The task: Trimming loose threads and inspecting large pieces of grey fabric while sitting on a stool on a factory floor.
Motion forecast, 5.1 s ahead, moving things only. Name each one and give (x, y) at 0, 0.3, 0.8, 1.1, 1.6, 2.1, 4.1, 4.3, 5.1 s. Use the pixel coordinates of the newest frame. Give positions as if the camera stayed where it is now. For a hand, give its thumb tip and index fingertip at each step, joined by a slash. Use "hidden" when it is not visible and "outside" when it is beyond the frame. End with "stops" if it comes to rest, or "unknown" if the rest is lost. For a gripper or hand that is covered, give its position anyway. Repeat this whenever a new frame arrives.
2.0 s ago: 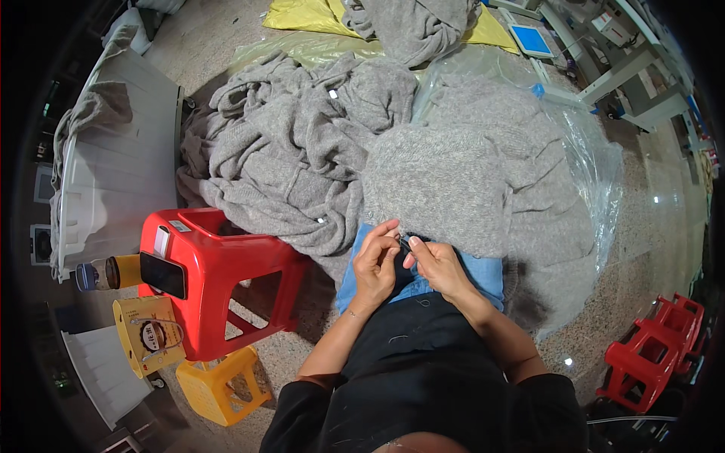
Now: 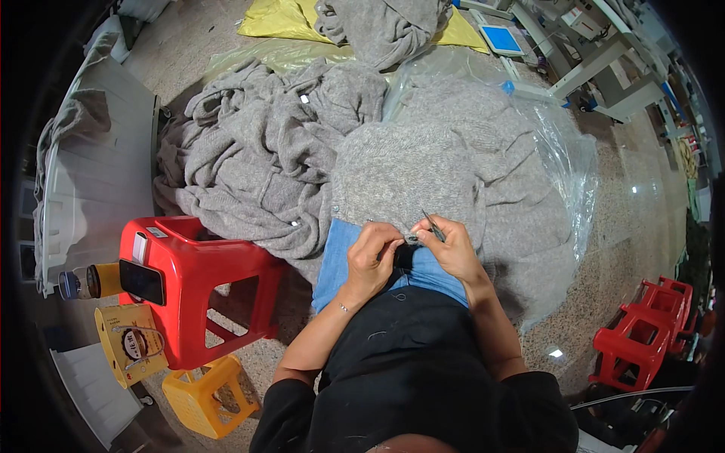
small metal thread snips: (434, 228) (437, 227) (409, 250) (412, 249) (445, 238) (461, 216) (708, 254) (691, 253) (553, 244)
grey knit cardigan: (413, 181) (412, 182) (414, 183) (413, 183) (412, 180) (423, 178) (542, 100) (527, 96) (458, 147)
left hand: (400, 242)/(398, 236) (397, 244)/(395, 245) (398, 246)/(395, 248) (397, 248)/(395, 249) (380, 219)/(382, 219) (424, 233)/(427, 215) outside outside (315, 193)/(311, 190)
right hand: (418, 233)/(414, 231) (429, 224)/(421, 227) (414, 244)/(411, 272) (416, 241)/(412, 270) (433, 236)/(443, 221) (446, 216)/(450, 231) unknown

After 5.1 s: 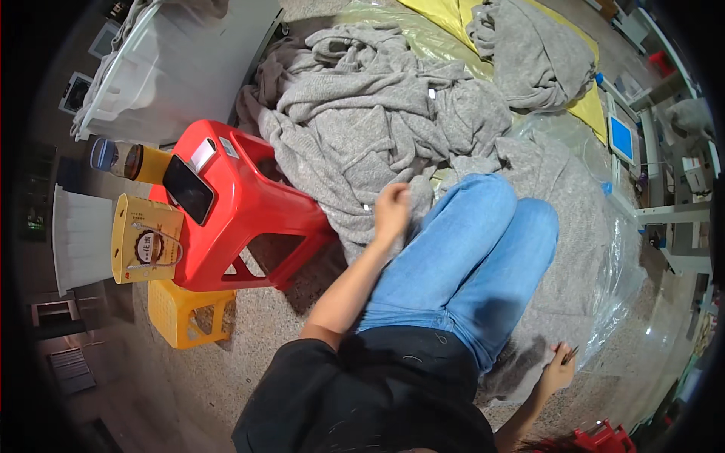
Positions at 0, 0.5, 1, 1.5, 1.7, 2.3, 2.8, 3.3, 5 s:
small metal thread snips: (569, 356) (523, 280) hidden hidden hidden (545, 286) (504, 313) (468, 276) (470, 283)
grey knit cardigan: (351, 170) (367, 162) (495, 216) (604, 286) (515, 237) (540, 245) (527, 252) (514, 250) (514, 253)
left hand: (408, 194)/(406, 188) (447, 192)/(441, 178) (470, 209)/(482, 175) (517, 216)/(533, 207) (410, 164)/(413, 158) (508, 220)/(504, 215) (449, 233)/(443, 237) (448, 261)/(447, 242) (456, 275)/(453, 261)
right hand: (565, 345)/(558, 348) (495, 269)/(525, 239) (601, 245)/(594, 227) unknown

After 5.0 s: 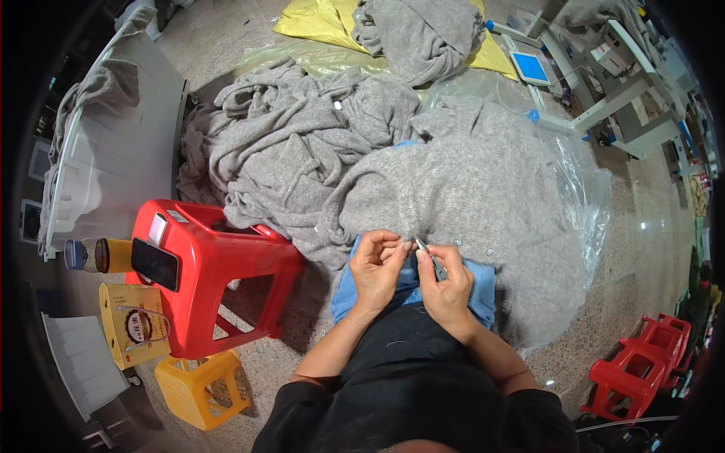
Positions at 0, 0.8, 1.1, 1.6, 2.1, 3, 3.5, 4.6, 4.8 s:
small metal thread snips: (423, 247) (423, 232) (429, 234) (422, 234) (405, 243) (451, 236) (474, 233) (450, 259) (448, 263)
grey knit cardigan: (451, 202) (454, 198) (454, 198) (457, 196) (458, 199) (459, 196) (464, 196) (475, 204) (475, 205)
left hand: (407, 246)/(398, 234) (405, 273)/(408, 271) (377, 243)/(376, 243) (395, 233)/(392, 229) (391, 241)/(392, 242) (349, 226)/(350, 229) (414, 226)/(416, 218) (438, 257)/(439, 256) (439, 257)/(439, 254)
right hand: (421, 254)/(430, 251) (427, 234)/(422, 234) (432, 238)/(426, 243) (427, 234)/(418, 241) (412, 243)/(408, 258) (454, 236)/(443, 245) (480, 233)/(464, 238) (458, 258)/(444, 274) (455, 259)/(444, 277)

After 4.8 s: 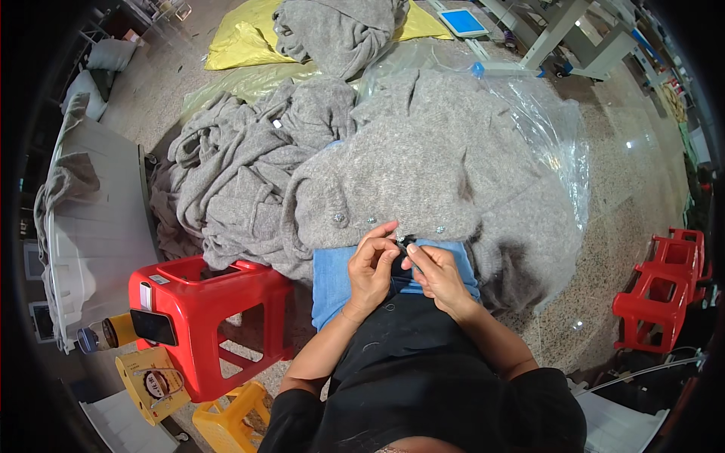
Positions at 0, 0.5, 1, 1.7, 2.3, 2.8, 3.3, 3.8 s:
small metal thread snips: (408, 251) (409, 243) (476, 209) (382, 185) hidden hidden (533, 253) (477, 221)
grey knit cardigan: (402, 190) (404, 190) (418, 183) (395, 180) (422, 129) (568, 66) (396, 145) (396, 145)
left hand: (396, 248)/(395, 246) (399, 249)/(398, 249) (418, 238)/(426, 221) (286, 216)/(275, 204) (250, 139)/(239, 124) (433, 11)/outside (278, 195)/(262, 207) (322, 237)/(325, 236)
right hand: (413, 246)/(408, 266) (417, 244)/(411, 263) (476, 218)/(468, 213) (370, 181)/(374, 158) (601, 55)/(604, 40) (690, 257)/(701, 239) (521, 258)/(521, 266) (461, 220)/(461, 227)

